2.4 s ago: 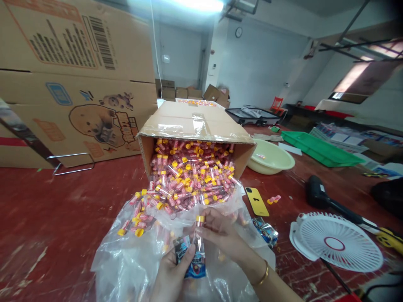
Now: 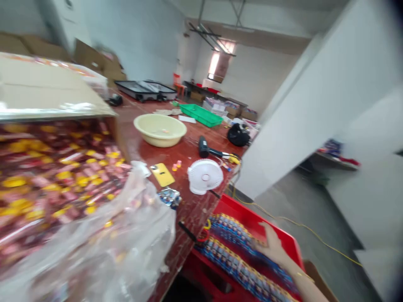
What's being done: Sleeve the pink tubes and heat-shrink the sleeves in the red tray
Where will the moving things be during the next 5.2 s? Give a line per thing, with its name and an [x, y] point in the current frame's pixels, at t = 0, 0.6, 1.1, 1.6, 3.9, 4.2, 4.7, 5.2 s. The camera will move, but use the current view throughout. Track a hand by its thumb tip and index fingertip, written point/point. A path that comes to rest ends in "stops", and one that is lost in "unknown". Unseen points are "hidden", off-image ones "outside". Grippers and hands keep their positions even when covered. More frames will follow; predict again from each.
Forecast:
right hand: [254, 244]/[257, 225] outside outside outside [207, 239]/[205, 230] [51, 227]/[44, 217] [29, 233]/[22, 217] [39, 223]/[25, 222]

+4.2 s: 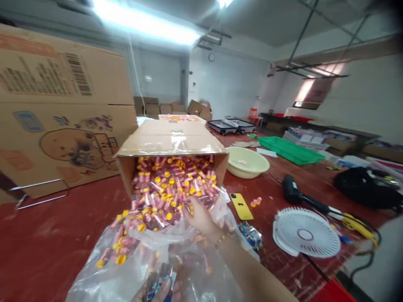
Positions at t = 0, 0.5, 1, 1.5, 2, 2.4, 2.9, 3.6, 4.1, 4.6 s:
bunch of blue printed sleeves: hidden [151, 290] [141, 299] [158, 289] [165, 288] [172, 290] [167, 285] [177, 283] [179, 283] [179, 286]
pink tube with yellow cap: hidden hidden [185, 209] [177, 251] [192, 244] [192, 248] [185, 236] [203, 243] [202, 238] [189, 244]
right hand: [186, 212]/[184, 204] [173, 209]/[172, 198] [182, 206]/[178, 202] [176, 252]/[181, 242] [184, 234]/[191, 237] [177, 261]/[188, 246] [182, 230]/[187, 232] [189, 241]/[199, 240] [190, 239]/[201, 237] [189, 233]/[196, 239]

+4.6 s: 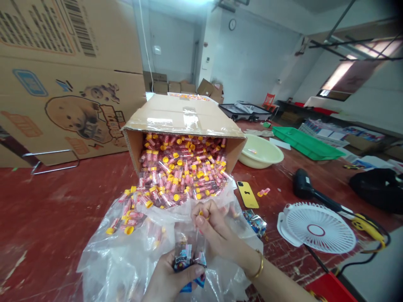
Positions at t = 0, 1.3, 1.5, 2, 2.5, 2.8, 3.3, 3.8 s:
bunch of blue printed sleeves: [186, 262] [178, 255] [179, 260] [179, 261] [189, 259] [190, 258] [188, 246] [191, 255]
pink tube with yellow cap: [200, 226] [219, 239] [226, 231] [217, 228] [208, 221] [200, 231] [200, 252] [205, 252]
left hand: [205, 265]/[198, 262] [188, 241]/[190, 270] [192, 243]/[191, 268] [188, 242]/[193, 243] [206, 260]/[199, 259] [206, 258]/[201, 259] [202, 234]/[204, 234] [209, 247]/[209, 248]
right hand: [201, 216]/[206, 222] [203, 245]/[211, 249] [206, 249]/[210, 247] [202, 244]/[208, 239] [207, 216]/[207, 213] [198, 220]/[201, 221] [194, 295]/[200, 237] [198, 281]/[203, 242]

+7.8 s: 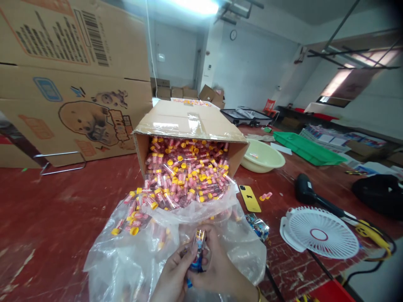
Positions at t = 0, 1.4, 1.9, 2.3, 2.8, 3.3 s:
bunch of blue printed sleeves: [189, 264] hidden hidden hidden [177, 254] [181, 260]
pink tube with yellow cap: [199, 247] outside hidden hidden hidden hidden
pink tube with yellow cap: hidden hidden hidden [193, 193] [188, 223] [189, 228]
right hand: [188, 276]/[195, 240] outside outside [189, 191]/[193, 186] [192, 221]/[191, 215] [192, 225]/[195, 222]

